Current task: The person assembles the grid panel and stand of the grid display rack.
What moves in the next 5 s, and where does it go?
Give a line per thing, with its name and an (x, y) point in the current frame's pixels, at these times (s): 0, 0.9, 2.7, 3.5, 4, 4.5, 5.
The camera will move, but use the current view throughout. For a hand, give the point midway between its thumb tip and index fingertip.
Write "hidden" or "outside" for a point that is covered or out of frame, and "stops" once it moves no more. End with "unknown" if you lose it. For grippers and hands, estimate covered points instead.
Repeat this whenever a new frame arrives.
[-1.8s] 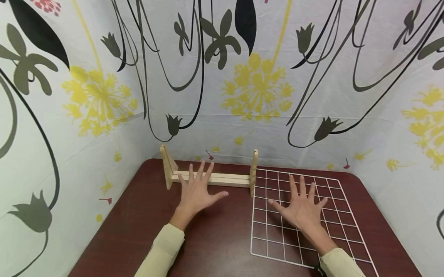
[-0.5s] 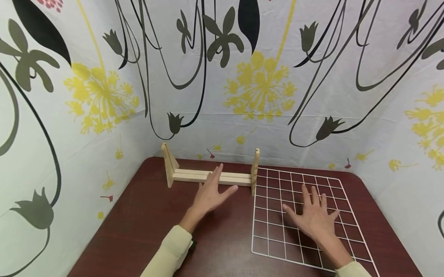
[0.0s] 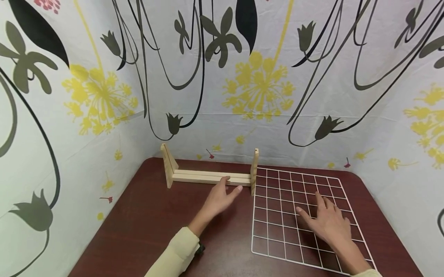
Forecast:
white wire grid panel: (305, 212) (305, 212) (304, 212) (305, 213) (307, 209) (312, 202) (313, 191)
left hand: (239, 180) (256, 197) (259, 202) (258, 202) (260, 197) (260, 188) (259, 174)
right hand: (312, 200) (351, 215) unknown

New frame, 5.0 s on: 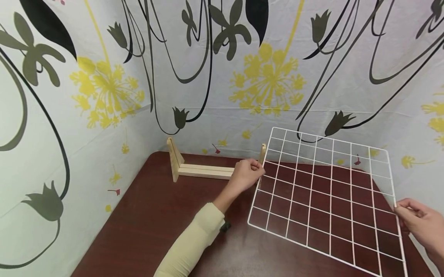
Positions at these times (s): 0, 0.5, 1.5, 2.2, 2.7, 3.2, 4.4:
white wire grid panel: (323, 189) (326, 181) (285, 180) (265, 182) (259, 183) (258, 180) (264, 172)
left hand: (266, 170) (265, 162) (228, 163) (214, 171) (213, 169) (208, 167) (205, 166)
right hand: (396, 210) (406, 202) (359, 190) (330, 191) (323, 191) (321, 188) (327, 187)

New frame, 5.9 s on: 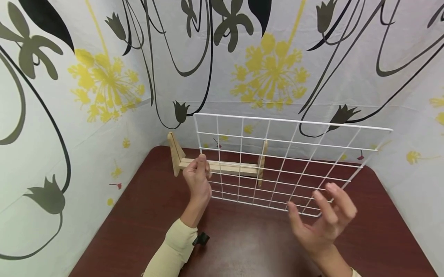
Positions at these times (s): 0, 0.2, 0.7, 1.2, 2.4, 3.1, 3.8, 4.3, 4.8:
left hand: (209, 163) (209, 163) (210, 164) (211, 166) (207, 161) (170, 143) (175, 147) (178, 153) (178, 154)
right hand: (311, 198) (287, 189) (265, 157) (266, 149) (268, 145) (269, 148) (265, 150) (261, 150) (260, 150)

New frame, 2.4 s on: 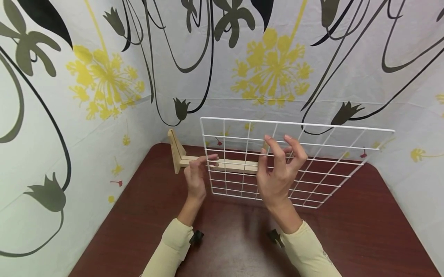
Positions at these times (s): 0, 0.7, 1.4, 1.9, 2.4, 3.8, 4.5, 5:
white wire grid panel: (278, 168) (277, 169) (272, 172) (270, 172) (271, 173) (278, 175) (279, 170) (278, 158)
wooden rack stand: (220, 165) (220, 165) (220, 165) (220, 164) (220, 164) (255, 169) stops
left hand: (207, 159) (170, 140) (175, 145) (178, 150) (178, 152) (214, 158) (217, 161) (216, 162)
right hand: (270, 144) (271, 146) (266, 149) (262, 148) (261, 148) (271, 149) (272, 146) (270, 132)

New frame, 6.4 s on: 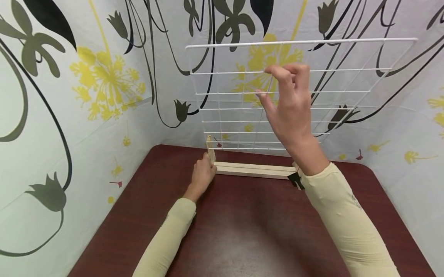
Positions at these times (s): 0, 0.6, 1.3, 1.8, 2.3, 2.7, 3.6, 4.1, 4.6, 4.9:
white wire grid panel: (277, 105) (276, 100) (282, 96) (275, 95) (277, 99) (274, 100) (270, 101) stops
left hand: (215, 163) (215, 162) (215, 162) (215, 162) (215, 162) (215, 162) (212, 132) (213, 86) (213, 74) (213, 75)
right hand: (266, 77) (263, 72) (266, 66) (259, 65) (263, 69) (260, 72) stops

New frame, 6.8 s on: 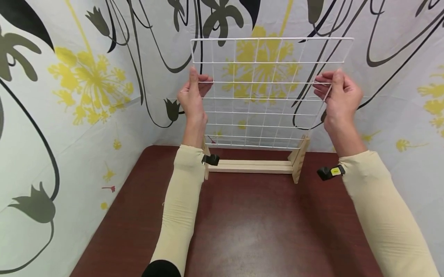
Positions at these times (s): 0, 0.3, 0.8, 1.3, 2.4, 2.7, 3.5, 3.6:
white wire grid panel: (263, 99) (264, 99) (261, 104) (259, 111) (256, 123) (256, 126) stops
left hand: (203, 73) (206, 74) (205, 81) (205, 90) (207, 105) (208, 107) stops
right hand: (334, 70) (334, 73) (328, 78) (323, 86) (318, 103) (317, 106) (315, 110) (315, 111)

